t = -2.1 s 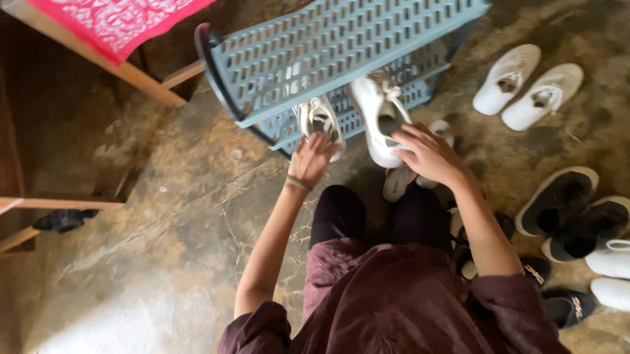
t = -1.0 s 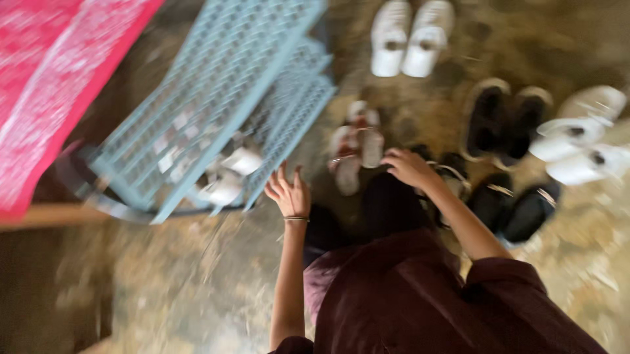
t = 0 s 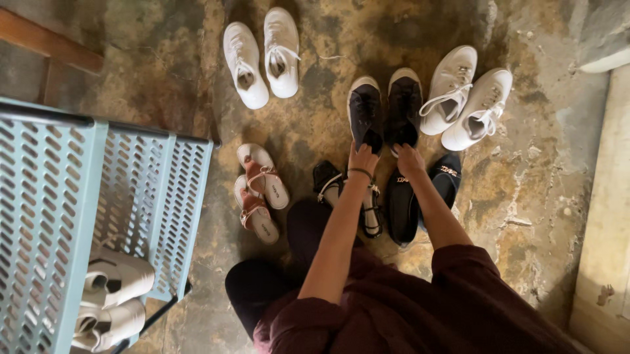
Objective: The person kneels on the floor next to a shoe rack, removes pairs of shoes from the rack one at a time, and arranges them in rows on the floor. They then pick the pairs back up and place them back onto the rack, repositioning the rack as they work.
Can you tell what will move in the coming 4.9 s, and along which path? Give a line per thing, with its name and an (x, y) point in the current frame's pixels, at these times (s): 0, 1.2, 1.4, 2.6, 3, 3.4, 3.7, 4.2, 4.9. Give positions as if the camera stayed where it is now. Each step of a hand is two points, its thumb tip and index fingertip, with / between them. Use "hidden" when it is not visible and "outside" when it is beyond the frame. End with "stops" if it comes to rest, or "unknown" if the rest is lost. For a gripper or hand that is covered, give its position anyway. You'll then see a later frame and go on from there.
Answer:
black sneaker with pale sole (left of pair): (365, 113) (128, 239) (128, 228) (132, 240) stops
black sneaker with pale sole (right of pair): (404, 108) (186, 193) (157, 186) (140, 204) stops
brown thong sandal (left of pair): (255, 208) (255, 208) (255, 208) (257, 206) (218, 232) hidden hidden hidden (166, 294)
brown thong sandal (right of pair): (263, 175) (263, 175) (263, 175) (259, 176) (258, 175) (209, 230) (201, 238) (189, 252) (172, 271)
black strappy sandal (left of pair): (329, 184) (329, 184) (329, 184) (329, 184) (329, 184) (329, 184) (329, 184) (329, 184) (333, 198)
black strappy sandal (right of pair): (370, 209) (370, 209) (370, 209) (370, 209) (370, 209) (370, 209) (370, 209) (370, 209) (361, 199)
left hand: (372, 159)/(373, 160) (191, 241)/(186, 238) (169, 222)/(159, 221) (257, 213)/(258, 215) (217, 244)/(218, 241) (179, 270)/(181, 278) (154, 275)/(156, 272) (185, 261)/(173, 260) (323, 203)/(310, 193)
right hand: (397, 148)/(387, 137) (232, 221)/(225, 211) (179, 192)/(176, 195) (261, 217)/(252, 178) (250, 201)/(260, 164) (203, 256)/(193, 220) (143, 290)/(125, 266) (164, 281)/(156, 275) (347, 210)/(365, 189)

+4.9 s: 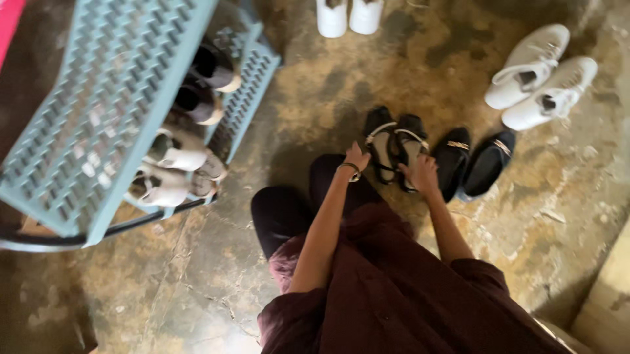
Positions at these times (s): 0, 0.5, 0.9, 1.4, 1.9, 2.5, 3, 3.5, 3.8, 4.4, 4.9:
black strappy sandal (left of pair): (380, 143) (379, 143) (381, 137) (271, 108) (227, 146) (227, 144) (222, 141) stops
black strappy sandal (right of pair): (411, 148) (412, 145) (411, 144) (378, 125) (250, 110) (241, 117) (234, 122) stops
black flat with gold buckle (left of pair): (451, 162) (451, 162) (451, 162) (451, 162) (451, 162) (451, 162) (451, 162) (451, 162) (453, 164) (443, 148) (283, 98)
black flat with gold buckle (right of pair): (487, 165) (487, 165) (487, 165) (487, 165) (487, 165) (487, 165) (487, 165) (487, 165) (497, 161) (489, 165) (426, 139)
left hand: (368, 147)/(355, 137) (382, 165)/(363, 158) (373, 151)/(361, 153) (274, 121)/(280, 121) (206, 128)/(208, 127) (211, 130)/(203, 129) (247, 147)/(226, 143) (371, 136)/(352, 116) (452, 175)/(433, 172) (413, 157)/(408, 153) (291, 128)/(286, 125)
right hand: (395, 154)/(419, 138) (387, 172)/(416, 151) (392, 174)/(412, 148) (372, 149)/(388, 125) (238, 126)/(232, 86) (205, 135)/(198, 91) (226, 129)/(226, 97) (451, 164)/(464, 150) (469, 164)/(490, 154) (458, 172)/(473, 168) (425, 163)/(433, 155)

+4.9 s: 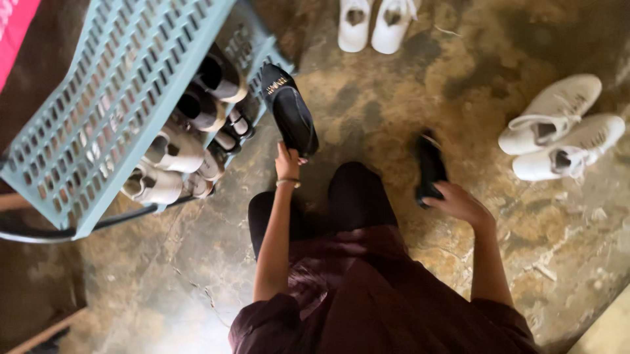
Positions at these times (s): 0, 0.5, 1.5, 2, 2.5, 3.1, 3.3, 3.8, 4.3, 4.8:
black flat with gold buckle (left of pair): (289, 110) (258, 103) (254, 94) stops
black flat with gold buckle (right of pair): (429, 169) (293, 90) (271, 70) stops
white sneaker (left of pair): (354, 24) (354, 24) (352, 5) (347, 58) (342, 95) (264, 90) (105, 107) (30, 154) (14, 167) (34, 166)
white sneaker (right of pair): (393, 25) (393, 25) (393, 25) outside (383, 46) (372, 8) outside (84, 90) (72, 117) (72, 117)
left hand: (294, 139)/(290, 134) (254, 100)/(255, 106) (309, 115)/(306, 107) (349, 83)/(348, 60) (338, 125)/(342, 110) (273, 181)/(266, 165) (175, 189)/(153, 177) (90, 153)/(63, 143) (98, 159)/(44, 147) (313, 115)/(316, 97)
right hand: (421, 196)/(432, 189) (300, 123)/(302, 118) (331, 31)/outside (351, 34)/(356, 3) (364, 72)/(376, 58) (378, 80)/(392, 76) (317, 86)/(325, 74) (126, 127)/(129, 113) (167, 154)/(131, 132) (426, 130)/(450, 106)

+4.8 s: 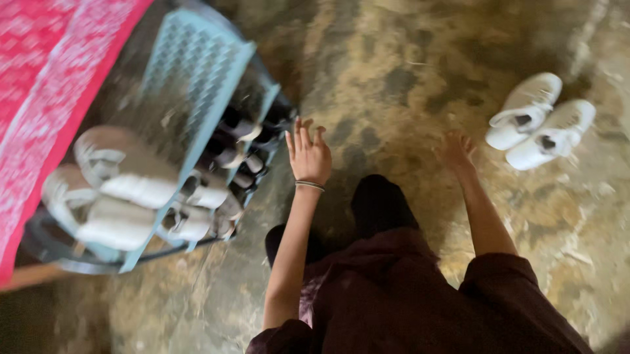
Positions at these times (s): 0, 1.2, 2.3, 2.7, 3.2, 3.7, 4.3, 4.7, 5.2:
brown thong sandal (right of pair): (231, 208) (231, 208) (231, 208) (231, 208) (231, 208) (231, 208) (231, 208) (238, 207) (245, 204)
white sneaker with loose laces (left of pair): (524, 110) (455, 158) (331, 63) (150, 96) (144, 107) (177, 141) stops
white sneaker with loose laces (right of pair): (551, 134) (551, 134) (459, 44) (268, 49) (173, 68) (219, 98) stops
left hand: (320, 144)/(320, 128) (432, 185)/(440, 179) (337, 137)/(335, 121) (191, 109)/(180, 101) (180, 98)/(162, 94) (207, 165)/(195, 154) (235, 226)/(231, 230) (221, 220)/(231, 220) (235, 231)/(241, 230)
right hand: (420, 143)/(436, 120) (488, 165)/(488, 167) (458, 88)/(471, 67) (275, 75)/(280, 46) (181, 89)/(169, 65) (229, 106)/(209, 80) (226, 225)/(229, 214) (201, 214)/(212, 200) (236, 204)/(238, 192)

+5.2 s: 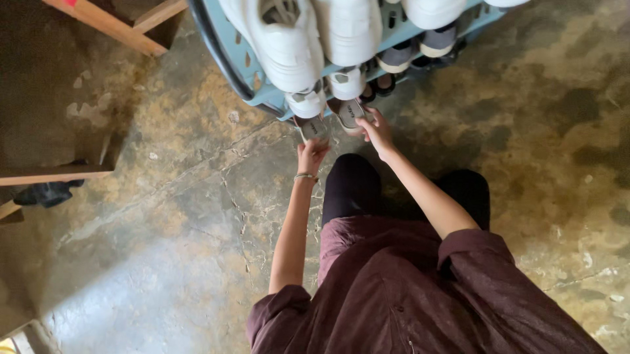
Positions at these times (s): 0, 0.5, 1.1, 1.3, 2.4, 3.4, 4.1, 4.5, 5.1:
brown thong sandal (left of pair): (309, 128) (367, 148) (462, 114) (468, 112) (482, 94) stops
brown thong sandal (right of pair): (348, 113) (455, 141) (513, 109) (519, 107) (511, 108) stops
black strappy sandal (left of pair): (367, 92) (367, 92) (367, 92) (367, 92) (364, 94) (390, 125) (400, 128) (412, 137) (412, 137)
black strappy sandal (right of pair): (384, 84) (384, 84) (384, 84) (384, 84) (391, 84) (438, 135) (438, 130) stops
black flat with gold buckle (left of pair): (421, 62) (421, 62) (421, 62) (421, 62) (421, 62) (421, 62) (421, 62) (421, 62) (418, 92)
black flat with gold buckle (right of pair): (446, 57) (446, 57) (446, 57) (446, 57) (446, 57) (446, 57) (446, 57) (446, 57) (494, 108)
left hand: (315, 131)/(318, 132) (363, 165)/(366, 165) (467, 132)/(464, 135) (476, 131)/(468, 136) (362, 74)/(357, 76) (399, 152)/(386, 138) (396, 121)/(371, 101) (420, 86)/(427, 52) (434, 133)/(431, 111)
right hand: (351, 110)/(356, 96) (495, 145)/(487, 143) (528, 120)/(516, 118) (509, 121)/(499, 118) (391, 59)/(401, 62) (444, 148)/(444, 145) (468, 101)/(506, 82) (456, 54)/(448, 23) (531, 114)/(529, 107)

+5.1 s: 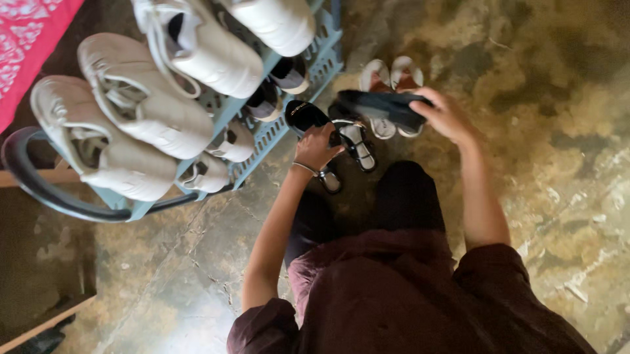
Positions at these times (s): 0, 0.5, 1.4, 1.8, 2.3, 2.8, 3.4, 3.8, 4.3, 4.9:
small white sneaker (left of pair): (204, 173) (204, 173) (204, 173) (204, 173) (204, 173) (204, 173) (204, 173) (204, 173) (204, 173) (190, 181)
black sneaker with pale sole (left of pair): (263, 102) (263, 102) (263, 102) (263, 102) (262, 106) (369, 129) (487, 146) (512, 160) (505, 173) (490, 175)
black sneaker with pale sole (right of pair): (289, 75) (289, 75) (289, 75) (289, 75) (297, 82) (465, 125) (543, 152) (546, 154) (533, 156) (533, 156)
black flat with gold buckle (left of pair): (310, 122) (408, 92) (448, 85) stops
black flat with gold buckle (right of pair): (382, 107) (487, 93) (480, 94) stops
left hand: (344, 148)/(333, 131) (417, 158)/(427, 142) (397, 152)/(405, 143) (299, 118)/(288, 92) (294, 118)/(278, 109) (384, 152)/(370, 130) (466, 196)/(476, 182) (474, 199)/(503, 195) (395, 170)/(408, 151) (232, 161)/(207, 144)
right hand: (405, 104)/(404, 97) (480, 115)/(480, 101) (450, 98)/(462, 84) (320, 91)/(303, 66) (307, 111)/(310, 96) (493, 128)/(499, 119) (533, 170)/(536, 165) (508, 179)/(526, 164) (482, 138)/(491, 125) (236, 156)/(218, 133)

